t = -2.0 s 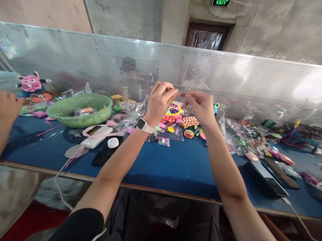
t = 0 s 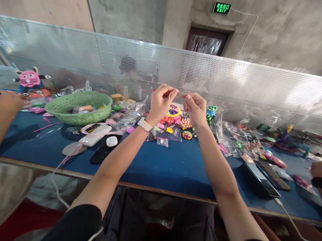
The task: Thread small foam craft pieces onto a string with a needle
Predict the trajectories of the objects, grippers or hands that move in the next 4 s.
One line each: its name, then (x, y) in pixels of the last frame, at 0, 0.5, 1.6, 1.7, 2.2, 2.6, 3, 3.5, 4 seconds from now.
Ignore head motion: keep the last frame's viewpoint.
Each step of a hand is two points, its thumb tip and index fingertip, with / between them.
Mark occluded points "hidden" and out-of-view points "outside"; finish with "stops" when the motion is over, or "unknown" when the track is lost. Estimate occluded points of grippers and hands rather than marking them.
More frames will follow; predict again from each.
left hand: (179, 89)/(178, 95) (167, 85)/(170, 85) (179, 94)/(179, 95) (179, 95)/(178, 95) (182, 99)/(180, 93) (181, 94)/(177, 98) (184, 96)/(177, 100) (182, 94)/(178, 93) (181, 97)/(182, 98)
right hand: (187, 92)/(181, 98) (187, 92)/(184, 98) (187, 95)/(182, 98) (187, 95)/(183, 98) (186, 94)/(182, 98) (185, 98)/(182, 100) (182, 98)/(182, 103) (185, 93)/(184, 101) (183, 96)/(181, 102)

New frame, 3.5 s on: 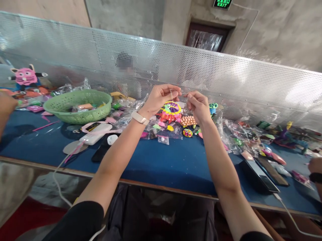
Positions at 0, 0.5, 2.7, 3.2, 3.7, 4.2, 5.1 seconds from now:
thin pale string: (182, 95) (182, 96) (180, 139) (181, 138) (180, 134) stops
left hand: (183, 92)/(179, 90) (182, 94)/(183, 96) (180, 131)/(173, 138) (181, 133)/(177, 140) (180, 128)/(178, 131) (177, 131)/(180, 129) (183, 131)/(179, 136)

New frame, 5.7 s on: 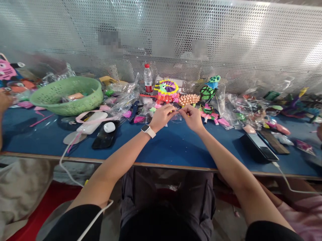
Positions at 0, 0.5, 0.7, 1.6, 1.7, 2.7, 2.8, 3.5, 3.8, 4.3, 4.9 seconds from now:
left hand: (179, 112)/(176, 113) (178, 104)/(173, 111) (177, 110)/(178, 111) (178, 110)/(180, 107) (180, 111)/(179, 107) (179, 110)/(177, 113) (179, 109)/(177, 114) (180, 111)/(176, 116) (179, 110)/(175, 115) (177, 109)/(177, 113) (181, 110)/(177, 113)
right hand: (178, 109)/(181, 115) (179, 108)/(182, 114) (183, 104)/(183, 110) (179, 111)/(178, 114) (178, 111)/(179, 114) (178, 111)/(179, 113) (179, 111)/(180, 113) (181, 112)/(182, 115) (176, 112)/(176, 115) (179, 111)/(177, 114) (181, 111)/(178, 112)

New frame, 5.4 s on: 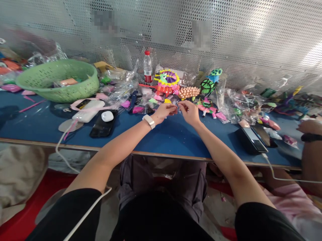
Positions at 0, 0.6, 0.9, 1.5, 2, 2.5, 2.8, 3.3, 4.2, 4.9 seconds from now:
left hand: (178, 108)/(177, 110) (176, 104)/(172, 106) (180, 110)/(176, 112) (180, 108)/(179, 103) (178, 109)/(176, 109) (176, 105)/(172, 110) (177, 102)/(171, 110) (175, 104)/(177, 105) (178, 105)/(176, 107) (179, 108)/(176, 104)

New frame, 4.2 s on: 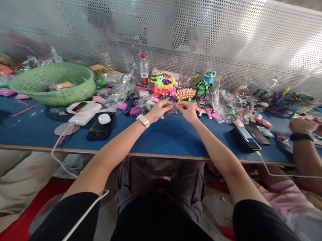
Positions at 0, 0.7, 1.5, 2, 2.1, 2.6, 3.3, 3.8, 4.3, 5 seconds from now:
left hand: (174, 106)/(173, 108) (176, 109)/(173, 106) (175, 100)/(169, 107) (175, 104)/(172, 103) (174, 103)/(171, 102) (174, 104)/(174, 105) (173, 110)/(171, 108) (177, 100)/(171, 107) (169, 102)/(170, 100) (171, 104)/(175, 106)

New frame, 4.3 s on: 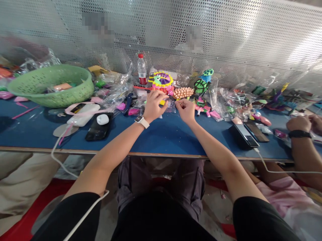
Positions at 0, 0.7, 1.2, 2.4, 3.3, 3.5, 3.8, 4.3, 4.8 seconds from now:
left hand: (167, 101)/(168, 100) (169, 103)/(173, 105) (174, 105)/(171, 106) (168, 103)/(171, 106) (174, 105)/(172, 97) (175, 102)/(172, 93) (173, 105)/(176, 97) (170, 103)/(171, 105) (169, 101)/(170, 104)

